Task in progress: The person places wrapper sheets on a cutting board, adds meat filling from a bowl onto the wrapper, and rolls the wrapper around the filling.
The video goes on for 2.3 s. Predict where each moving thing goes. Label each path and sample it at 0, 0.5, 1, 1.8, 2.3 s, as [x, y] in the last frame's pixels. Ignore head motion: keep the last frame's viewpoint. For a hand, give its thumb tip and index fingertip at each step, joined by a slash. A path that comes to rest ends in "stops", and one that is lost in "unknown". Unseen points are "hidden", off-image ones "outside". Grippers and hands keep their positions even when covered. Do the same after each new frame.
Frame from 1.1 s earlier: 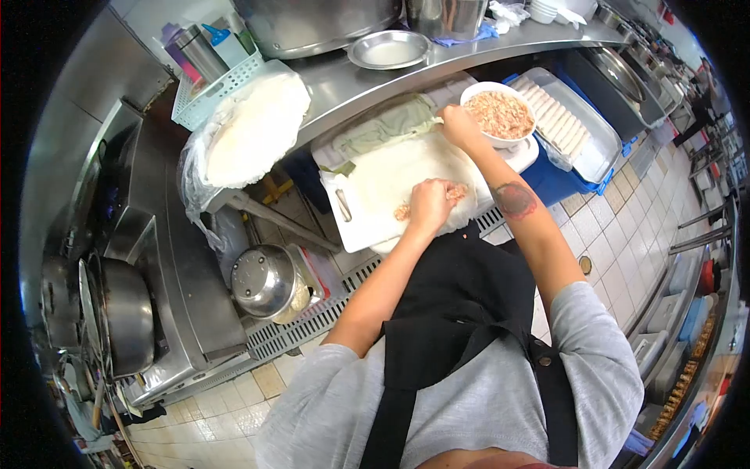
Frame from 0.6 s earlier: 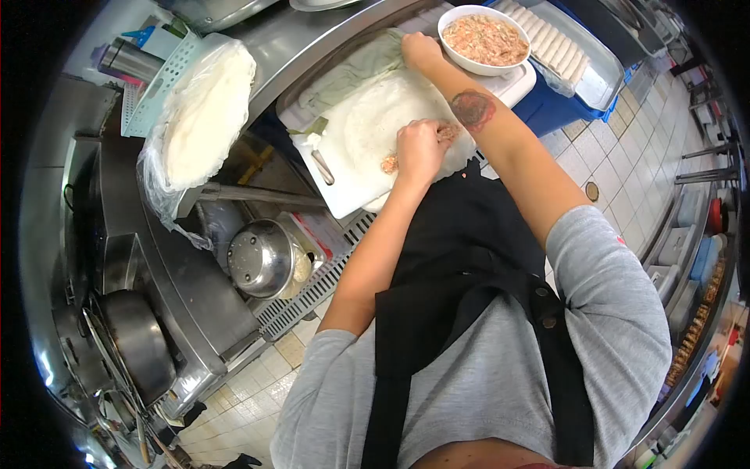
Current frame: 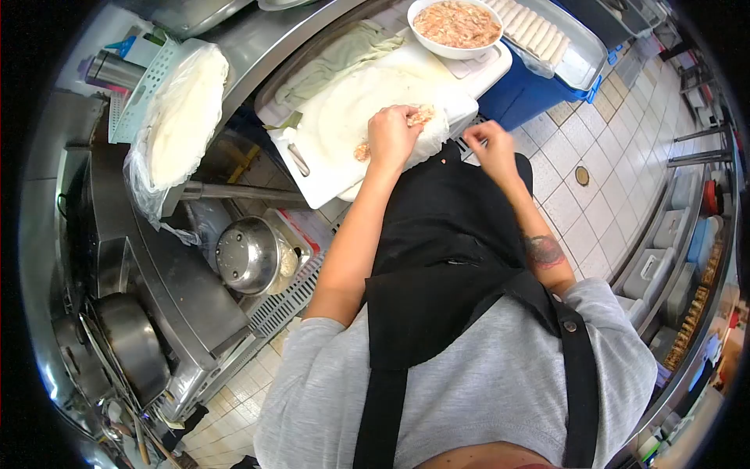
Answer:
left hand: [421, 128]/[415, 113] [420, 126]/[413, 111] [421, 126]/[413, 110] [413, 129]/[409, 114] [377, 156]/[373, 136]
right hand: [466, 135]/[467, 132] [445, 164]/[445, 160] [485, 124]/[488, 121] [422, 129]/[413, 112] [430, 127]/[417, 108]

